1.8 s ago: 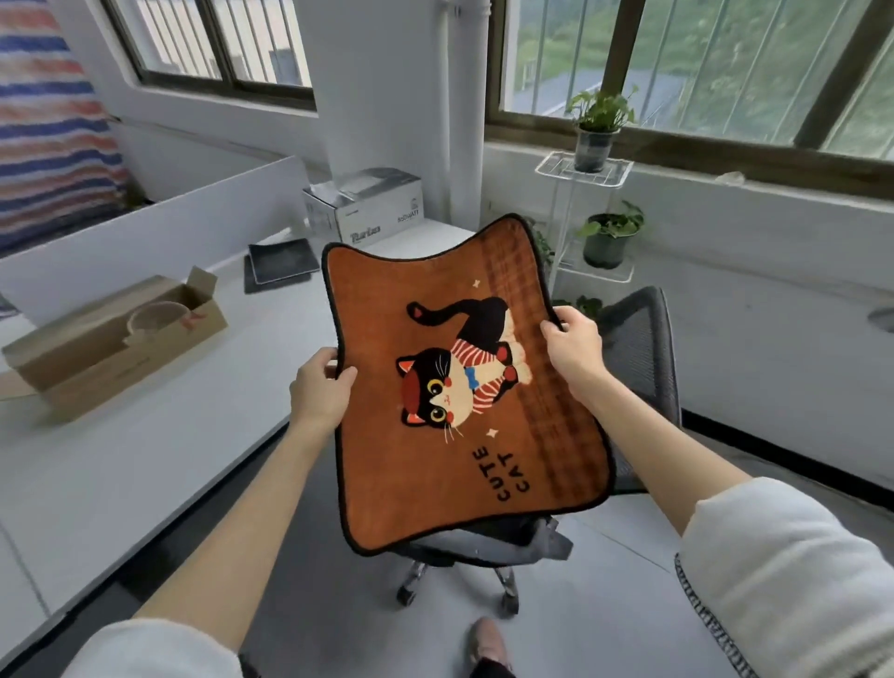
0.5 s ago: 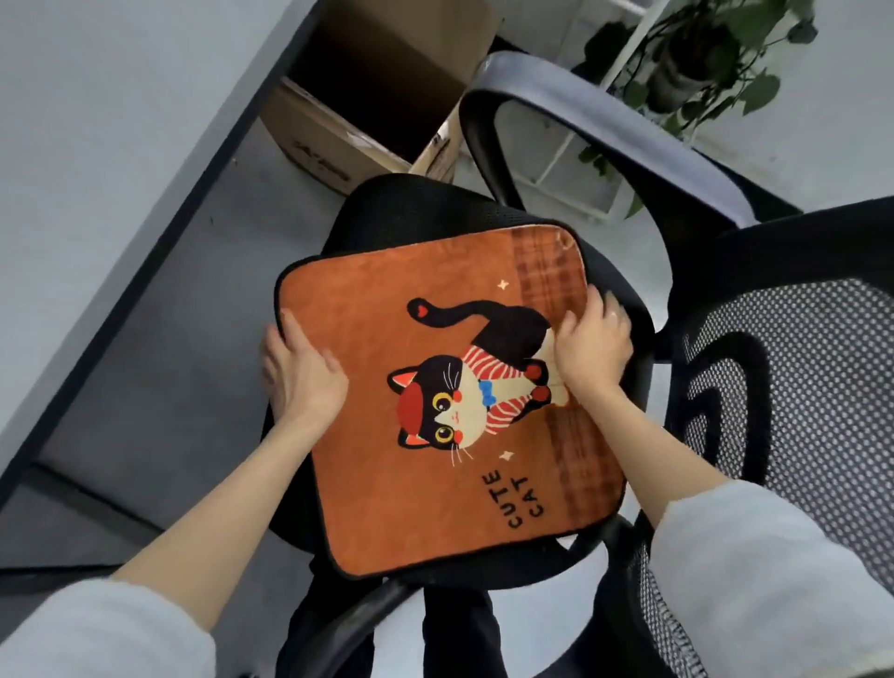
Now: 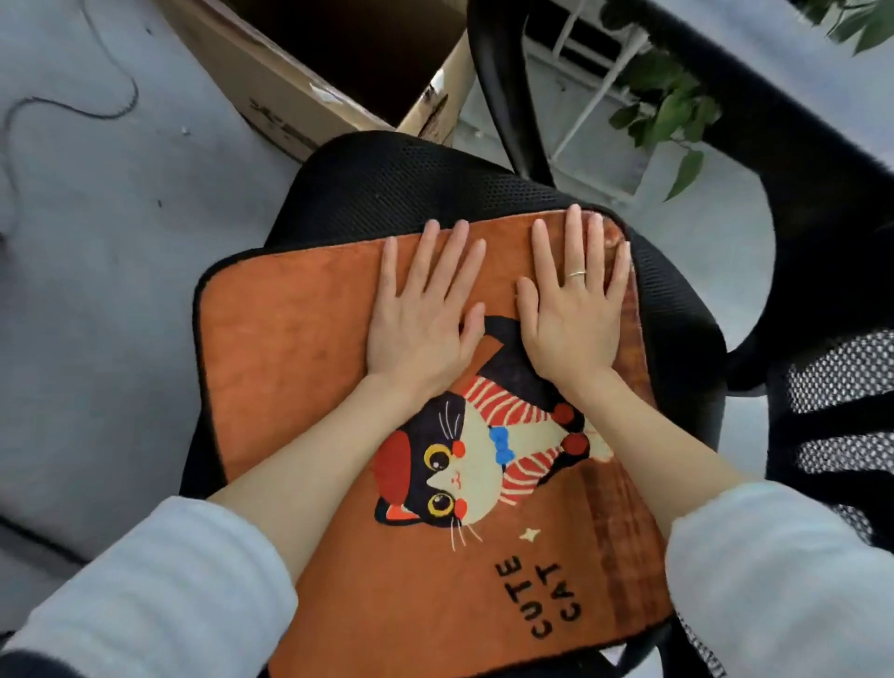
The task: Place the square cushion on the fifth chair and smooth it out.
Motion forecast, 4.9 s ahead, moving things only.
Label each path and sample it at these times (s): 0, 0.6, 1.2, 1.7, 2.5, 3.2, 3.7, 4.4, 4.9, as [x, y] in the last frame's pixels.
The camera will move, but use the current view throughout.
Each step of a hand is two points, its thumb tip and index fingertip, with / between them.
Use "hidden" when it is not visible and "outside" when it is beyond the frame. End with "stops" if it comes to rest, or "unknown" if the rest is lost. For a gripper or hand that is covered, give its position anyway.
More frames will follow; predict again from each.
orange square cat cushion: [436, 445] [442, 446] [440, 431] [446, 425] [455, 439] [452, 442] [437, 434] [437, 425] [399, 482]
left hand: [475, 305]/[470, 241] [348, 328]/[327, 267] [444, 461]/[451, 401] [452, 592]/[481, 533] [459, 617]/[481, 558] [330, 289]/[314, 230] [222, 503]/[210, 458] [357, 225]/[374, 183] [179, 415]/[179, 396]
right hand: [527, 277]/[544, 224] [542, 341]/[585, 297] [499, 448]/[513, 393] [564, 509]/[602, 467] [547, 512]/[564, 459] [648, 348]/[651, 321] [445, 245]/[432, 189] [637, 408]/[675, 400] [552, 297]/[562, 256]

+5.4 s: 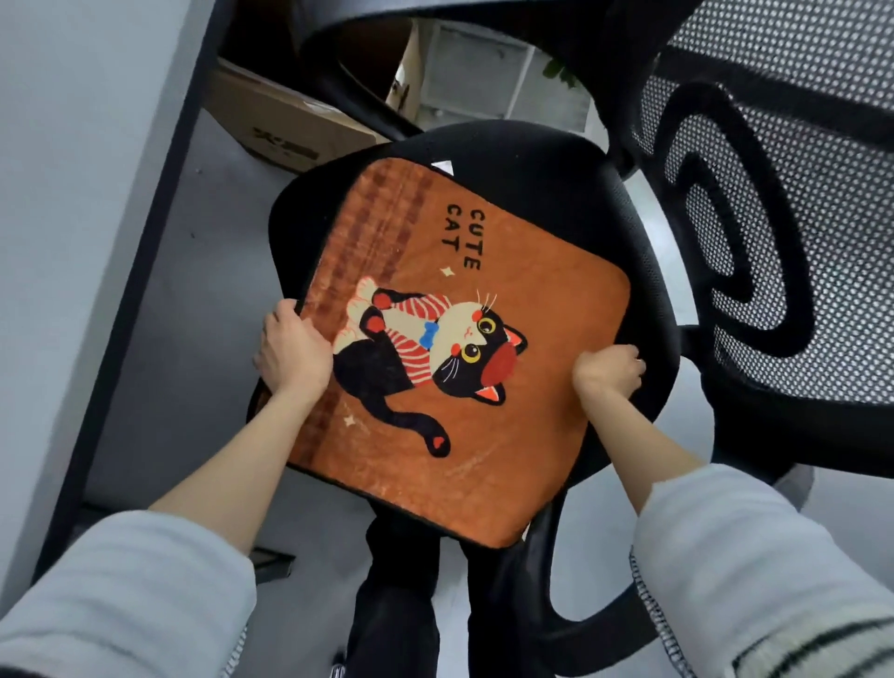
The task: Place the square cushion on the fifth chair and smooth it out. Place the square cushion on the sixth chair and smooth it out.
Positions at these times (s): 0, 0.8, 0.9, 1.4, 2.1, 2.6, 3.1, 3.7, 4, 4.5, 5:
orange square cat cushion: [444, 347] [475, 308] [474, 311] [471, 311] [477, 305] [482, 306] [480, 301] [472, 296] [472, 296] [472, 296] hidden
left hand: [301, 319]/[291, 305] [350, 380]/[345, 375] [349, 385]/[341, 378] [370, 390]/[324, 369] [343, 351]/[311, 312] [328, 350]/[312, 302] [379, 422]/[378, 371] [324, 635]/[339, 591] outside outside outside
right hand: [599, 357]/[624, 356] [582, 285]/[620, 251] [585, 289]/[619, 254] [585, 307]/[623, 266] [584, 354]/[628, 326] [605, 390]/[632, 355] [556, 433]/[586, 390] [464, 543]/[468, 521] outside outside outside

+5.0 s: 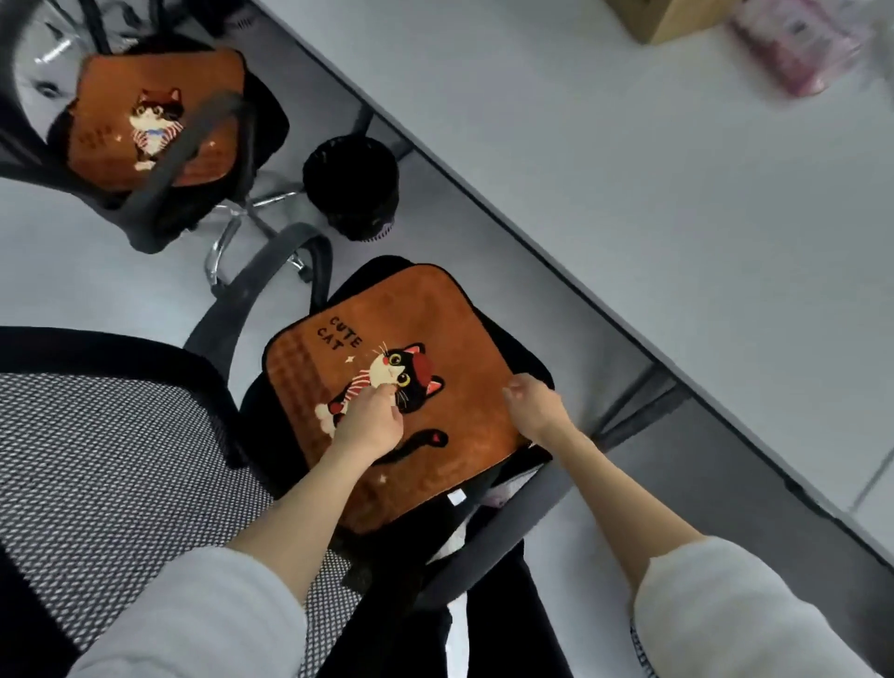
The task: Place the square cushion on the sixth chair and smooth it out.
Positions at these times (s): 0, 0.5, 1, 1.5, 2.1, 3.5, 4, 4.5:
orange square cat cushion: [391, 391] [395, 382] [398, 377] [394, 375] [408, 368] [385, 370] [376, 366] [378, 376]
left hand: [393, 402]/[392, 385] [342, 424]/[313, 409] [313, 393]/[296, 390] [334, 305]/[339, 280] [349, 414]/[319, 399] [346, 370]/[337, 321] [428, 439]/[407, 414] [454, 482]/[433, 458]
right hand: [507, 385]/[508, 382] [481, 342]/[492, 327] [478, 340]/[484, 332] [463, 391]/[465, 392] [500, 340]/[505, 324] [469, 412]/[470, 432] [477, 333]/[481, 317] [485, 343]/[480, 318]

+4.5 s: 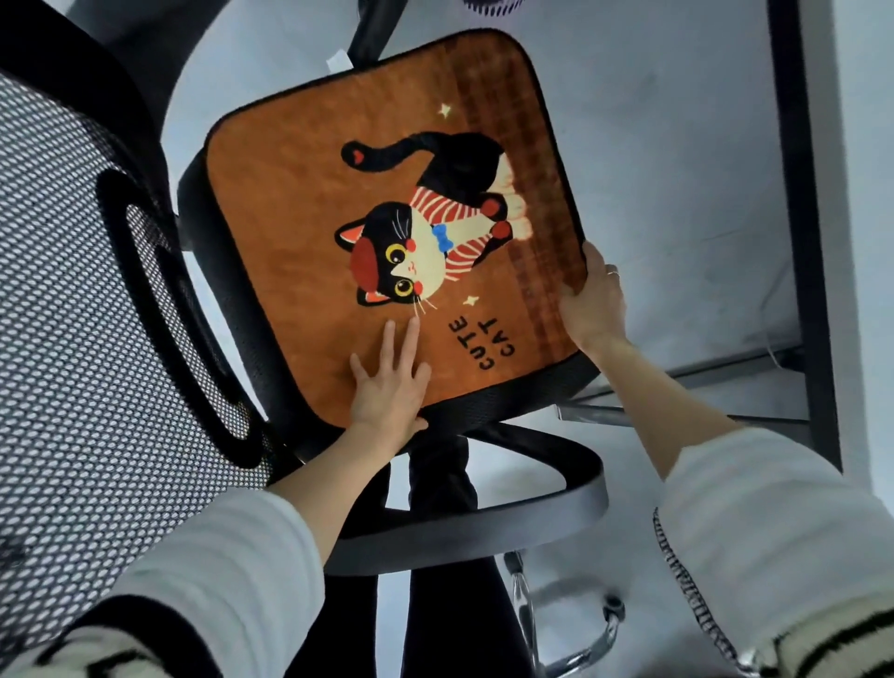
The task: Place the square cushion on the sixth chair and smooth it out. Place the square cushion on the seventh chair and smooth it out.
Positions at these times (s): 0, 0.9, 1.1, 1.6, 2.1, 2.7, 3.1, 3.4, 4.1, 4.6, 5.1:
orange square cat cushion: [400, 235] [402, 254] [400, 253] [396, 246] [415, 261] [415, 261] [415, 261] [415, 261] hidden hidden hidden
left hand: [424, 417]/[415, 376] [400, 431]/[399, 431] [403, 434]/[399, 432] [411, 406]/[421, 320] [395, 410]/[398, 371] unknown
right hand: [569, 279]/[584, 237] [589, 329]/[589, 282] [590, 325]/[589, 278] [523, 368]/[544, 305] [536, 382]/[542, 360] unknown

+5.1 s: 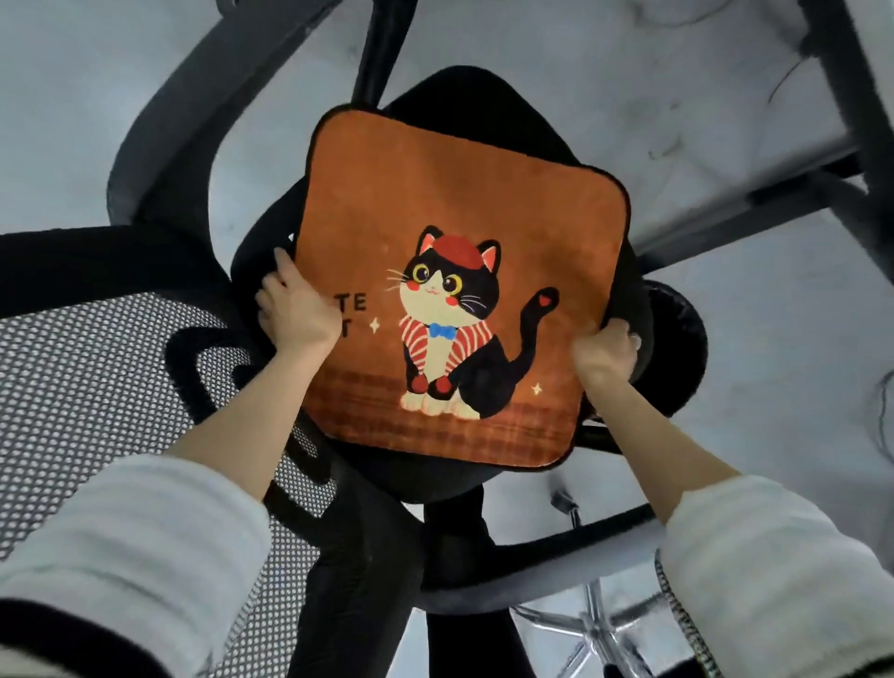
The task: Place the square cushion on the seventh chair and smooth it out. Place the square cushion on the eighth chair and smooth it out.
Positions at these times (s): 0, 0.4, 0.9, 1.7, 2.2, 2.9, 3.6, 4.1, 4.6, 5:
orange square cat cushion: [455, 294] [458, 287] [475, 279] [482, 288] [459, 285] [458, 298] [455, 301] [446, 299] [443, 297] [457, 303]
left hand: [318, 296]/[273, 250] [313, 302]/[308, 299] [392, 389]/[393, 399] [326, 269]/[310, 255] [347, 386]/[317, 377] [343, 325]/[306, 291] [323, 368]/[303, 325] [323, 370]/[304, 324] [392, 438]/[361, 373] [424, 485]/[419, 458]
right hand: [590, 331]/[610, 329] [618, 271]/[613, 255] [578, 217]/[579, 166] [632, 329]/[645, 316] [574, 205]/[588, 190] [592, 285]/[624, 248] [618, 245]/[613, 217] [621, 245]/[621, 219] [568, 395]/[587, 340] [551, 431]/[555, 437]

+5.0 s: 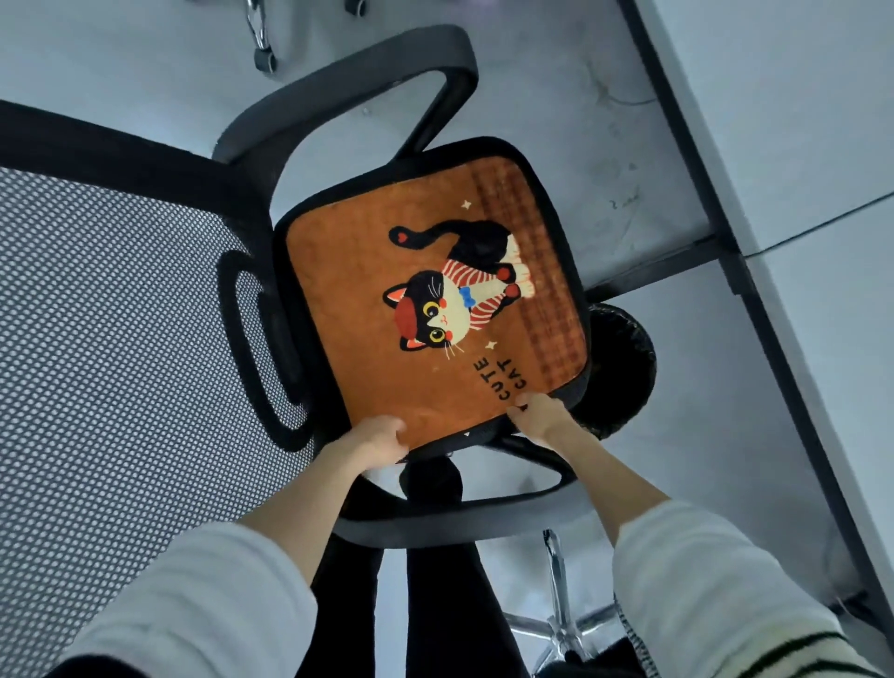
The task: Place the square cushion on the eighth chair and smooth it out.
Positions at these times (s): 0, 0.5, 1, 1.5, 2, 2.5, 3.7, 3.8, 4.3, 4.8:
left hand: [405, 443]/[403, 426] [151, 259]/[202, 215] unknown
right hand: [514, 406]/[518, 414] [382, 344]/[385, 330] unknown

